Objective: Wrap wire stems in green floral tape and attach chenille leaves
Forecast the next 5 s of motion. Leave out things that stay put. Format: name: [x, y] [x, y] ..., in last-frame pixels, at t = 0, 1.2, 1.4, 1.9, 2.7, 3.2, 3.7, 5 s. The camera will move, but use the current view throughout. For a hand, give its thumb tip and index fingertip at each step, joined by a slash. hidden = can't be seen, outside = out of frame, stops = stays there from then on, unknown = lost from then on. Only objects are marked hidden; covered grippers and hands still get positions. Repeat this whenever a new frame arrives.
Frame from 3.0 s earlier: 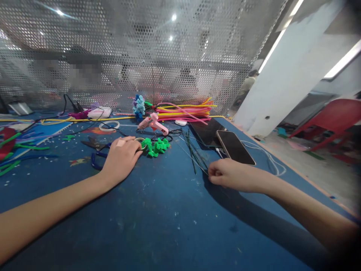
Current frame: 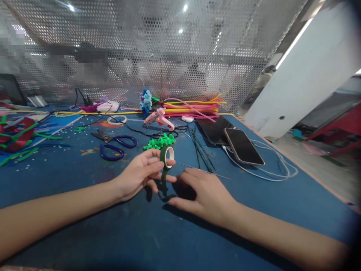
green floral tape roll: [168, 157] [169, 167] [168, 168] [169, 166] [184, 150] [240, 133] [162, 148] [117, 129]
left hand: [168, 164]/[164, 158] [166, 167]/[170, 162] [166, 170]/[173, 163] [168, 161]/[166, 167] [163, 160]/[161, 159] [159, 166]/[154, 172] [164, 166]/[163, 157] [106, 118]/[119, 120]
right hand: [169, 200]/[180, 191] [171, 158]/[166, 159] [171, 158]/[166, 161] [170, 159]/[166, 162] [184, 152]/[188, 154] [221, 131]/[220, 133] [157, 144]/[161, 136] [190, 154]/[192, 162]

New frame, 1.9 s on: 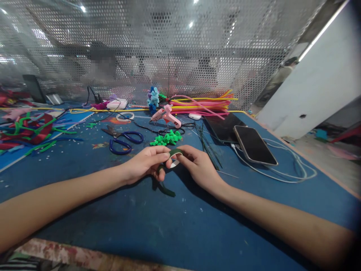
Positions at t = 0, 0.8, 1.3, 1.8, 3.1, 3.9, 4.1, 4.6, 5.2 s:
green floral tape roll: [174, 158] [188, 146] [237, 130] [165, 142] [136, 122] [79, 112] [79, 120] [91, 122] [91, 122]
left hand: [174, 155]/[171, 161] [168, 155]/[167, 154] [165, 160]/[160, 166] [170, 160]/[169, 152] [116, 113]/[127, 115] [72, 108]/[83, 107] [75, 110]/[76, 108] [165, 145]/[166, 149] [183, 158]/[178, 161]
right hand: [176, 154]/[171, 157] [190, 147]/[194, 150] [230, 127]/[228, 130] [163, 138]/[167, 132] [196, 150]/[197, 158] [217, 149]/[216, 153] [216, 150]/[217, 155] [192, 148]/[191, 154] [172, 121]/[171, 123]

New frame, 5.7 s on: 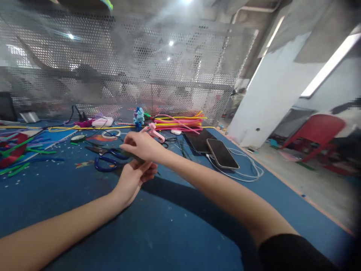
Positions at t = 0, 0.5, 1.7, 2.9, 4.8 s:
pink hot glue gun: [151, 131] [152, 131] [185, 142] [169, 174] [142, 156]
left hand: [155, 160]/[152, 162] [145, 148]/[154, 156] unknown
right hand: [123, 147]/[128, 147] [158, 138]/[162, 142] [170, 148]/[173, 145] [160, 185]/[160, 181] [140, 169]/[153, 162]

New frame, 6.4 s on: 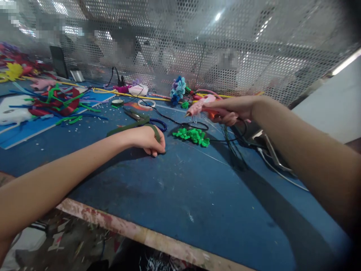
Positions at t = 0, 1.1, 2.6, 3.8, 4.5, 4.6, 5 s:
thin bare wire stem: [220, 161] [220, 161] hidden [247, 173] [251, 174] [251, 174] [254, 175]
left hand: [165, 153]/[163, 152] [175, 141]/[170, 142] [191, 146]/[187, 145] [203, 165]/[204, 168] [204, 166]/[203, 167] [204, 166]/[202, 167] [205, 163]/[203, 162]

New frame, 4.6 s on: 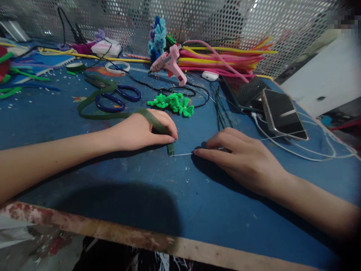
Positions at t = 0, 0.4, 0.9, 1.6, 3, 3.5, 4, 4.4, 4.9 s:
thin bare wire stem: [231, 145] [235, 146] [237, 146] [236, 146] [234, 143] [246, 142] [248, 146] stops
left hand: [176, 140]/[175, 142] [177, 137]/[176, 136] [177, 134]/[175, 135] [176, 135]/[174, 135] [176, 126]/[174, 129] [177, 102]/[178, 124] [175, 134]/[180, 130] [175, 133]/[179, 128] [175, 132]/[179, 131]
right hand: [209, 154]/[195, 153] [210, 157]/[195, 153] [210, 158]/[195, 153] [213, 156]/[201, 154] [209, 151]/[198, 151] [211, 145]/[205, 148] [212, 148]/[207, 152] stops

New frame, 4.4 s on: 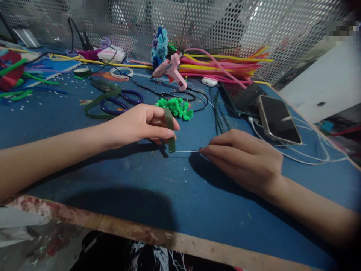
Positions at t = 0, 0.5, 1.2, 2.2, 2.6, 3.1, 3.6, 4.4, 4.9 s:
thin bare wire stem: [240, 148] [241, 148] [244, 146] [244, 149] [248, 147] [250, 148] stops
left hand: [174, 135]/[179, 130] [174, 134]/[178, 133] [177, 135]/[177, 136] [177, 140]/[177, 138] [181, 144]/[181, 133] [180, 147]/[180, 130] [186, 131]/[181, 129] [182, 145]/[178, 135] [181, 143]/[177, 134]
right hand: [210, 150]/[202, 153] [211, 150]/[203, 153] [211, 148]/[203, 146] [206, 151]/[202, 153] [207, 148]/[204, 149] [210, 150]/[203, 149] [213, 147]/[207, 146] [212, 149]/[204, 147] [212, 150]/[204, 147]

